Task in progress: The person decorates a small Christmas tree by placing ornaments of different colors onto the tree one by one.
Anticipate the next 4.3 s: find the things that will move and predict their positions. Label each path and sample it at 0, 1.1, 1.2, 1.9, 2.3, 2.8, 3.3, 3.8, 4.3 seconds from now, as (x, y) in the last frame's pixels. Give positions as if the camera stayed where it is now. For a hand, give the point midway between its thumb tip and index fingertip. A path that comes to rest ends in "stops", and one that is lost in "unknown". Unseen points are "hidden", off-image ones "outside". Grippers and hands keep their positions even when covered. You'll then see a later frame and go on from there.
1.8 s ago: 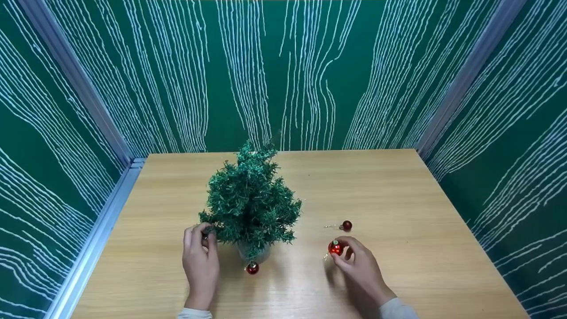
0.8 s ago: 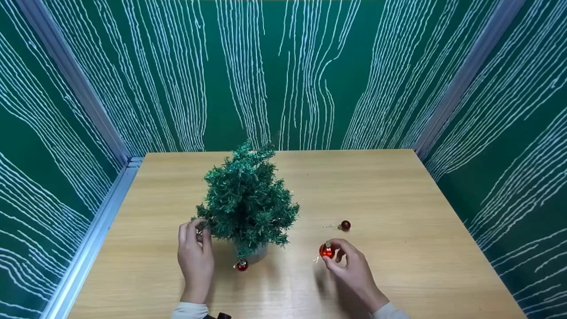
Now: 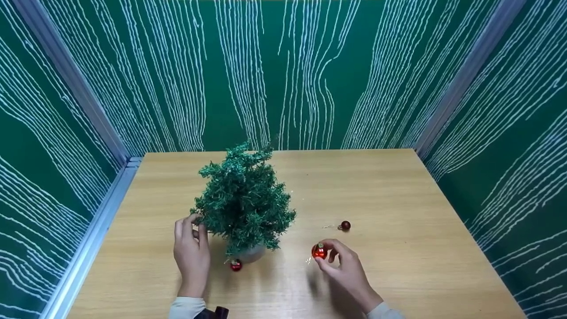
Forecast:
large shiny red ball ornament: (319, 253) (312, 252) (312, 252) (310, 254) (308, 256) (306, 256) (304, 256) (300, 257) (295, 258)
left hand: (213, 218) (213, 222) (213, 224) (212, 230) (210, 232) (208, 232) (212, 234) (235, 242) (241, 244)
right hand: (329, 250) (322, 250) (322, 250) (319, 251) (317, 253) (316, 254) (314, 253) (308, 255) (303, 256)

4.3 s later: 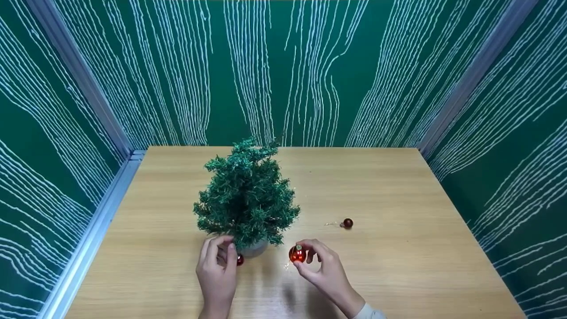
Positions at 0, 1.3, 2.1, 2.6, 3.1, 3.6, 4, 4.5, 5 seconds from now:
large shiny red ball ornament: (298, 254) (290, 255) (286, 259) (286, 259) (286, 259) (285, 261) (284, 262) (281, 265) (279, 268)
left hand: (245, 239) (270, 252) (288, 256) (293, 259) (293, 260) (293, 261) (292, 260) (289, 260) (288, 258)
right hand: (306, 252) (299, 253) (295, 256) (294, 256) (294, 257) (293, 258) (293, 259) (289, 263) (288, 265)

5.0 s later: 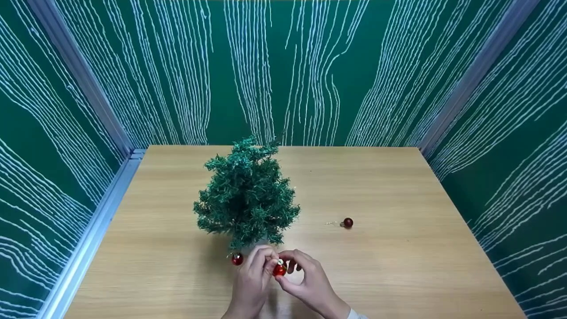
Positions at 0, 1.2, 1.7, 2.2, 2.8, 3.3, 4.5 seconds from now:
left hand: (288, 258) (294, 254) (295, 256) (294, 257) (294, 257) (295, 257) (290, 246)
right hand: (288, 265) (286, 270) (287, 270) (288, 264) (289, 261) (291, 259) (294, 243)

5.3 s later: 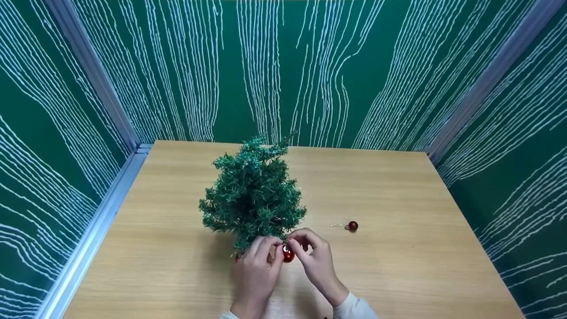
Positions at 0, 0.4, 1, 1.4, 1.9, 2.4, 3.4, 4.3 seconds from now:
left hand: (292, 242) (292, 240) (291, 239) (290, 240) (288, 244) (258, 241) stops
right hand: (300, 238) (299, 235) (299, 233) (298, 236) (300, 237) (322, 225) (362, 218) (362, 222)

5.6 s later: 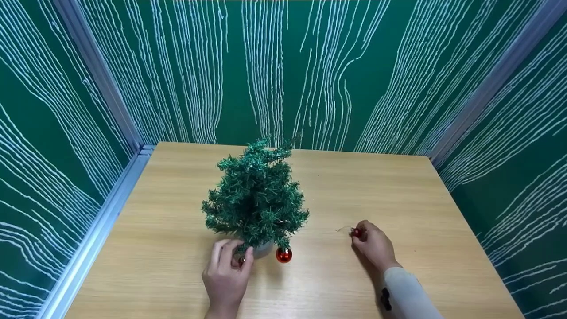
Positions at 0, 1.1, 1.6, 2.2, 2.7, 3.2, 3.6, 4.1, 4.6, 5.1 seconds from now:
small dark red ball ornament: (357, 233) (352, 231) (343, 234) (337, 238) (333, 243) (331, 244) (331, 246) (328, 249) (325, 251) (323, 250)
left hand: (258, 243) (256, 242) (254, 242) (251, 240) (249, 239) (247, 238) (246, 237) (239, 235) (235, 233) (233, 232)
right hand: (366, 232) (361, 230) (353, 232) (347, 235) (343, 241) (340, 241) (340, 243) (337, 247) (334, 248) (331, 247)

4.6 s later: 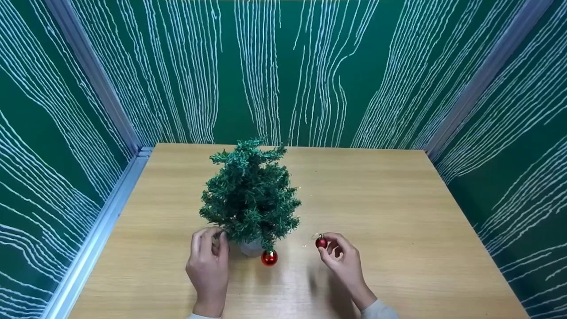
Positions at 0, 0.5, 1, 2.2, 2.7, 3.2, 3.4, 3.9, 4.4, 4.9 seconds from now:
small dark red ball ornament: (322, 243) (318, 242) (315, 243) (309, 239) (308, 237) (306, 240) (304, 243) (301, 247) (297, 251) (296, 253)
left hand: (233, 229) (231, 229) (229, 228) (236, 233) (238, 234) (258, 236) (272, 240) (299, 248) stops
right hand: (331, 242) (329, 241) (326, 241) (320, 237) (318, 236) (316, 238) (314, 240) (310, 245) (306, 248) (305, 252)

